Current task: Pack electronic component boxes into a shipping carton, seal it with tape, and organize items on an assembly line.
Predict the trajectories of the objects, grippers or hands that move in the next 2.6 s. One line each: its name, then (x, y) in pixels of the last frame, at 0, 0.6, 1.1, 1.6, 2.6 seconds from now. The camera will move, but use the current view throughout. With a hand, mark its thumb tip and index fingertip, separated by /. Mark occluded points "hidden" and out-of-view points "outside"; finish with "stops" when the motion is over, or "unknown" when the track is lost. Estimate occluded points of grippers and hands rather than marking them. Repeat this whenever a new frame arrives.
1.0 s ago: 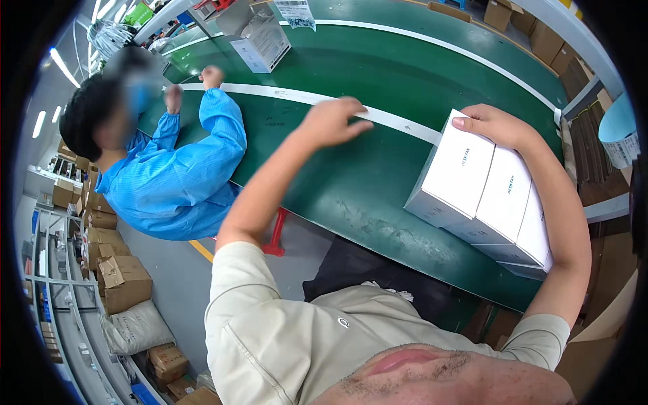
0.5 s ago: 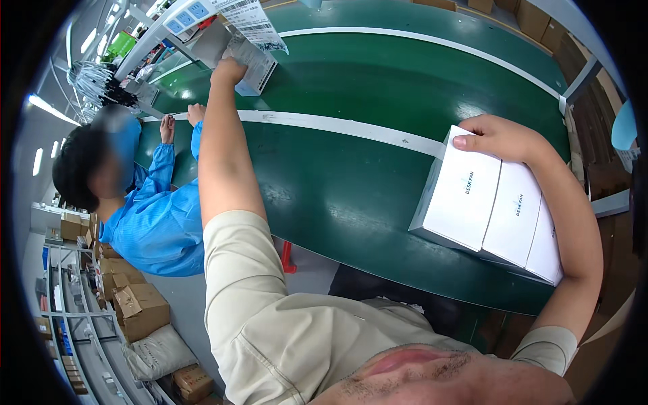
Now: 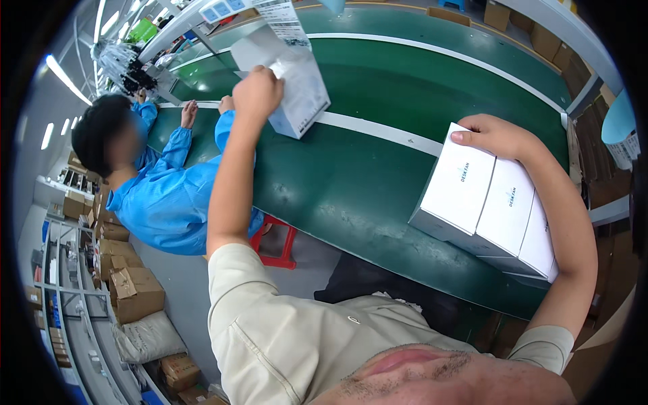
white desk fan box with flap lid: (294, 95) (307, 217) (323, 207) (331, 206) (326, 200)
left hand: (280, 81)/(269, 84) (338, 195)/(332, 182) (345, 185)/(339, 155) (333, 181)/(289, 149) (345, 190)/(345, 169)
right hand: (452, 137)/(460, 142) (418, 145)/(395, 108) (392, 161)/(372, 146) (394, 158)/(377, 147) (390, 151)/(372, 140)

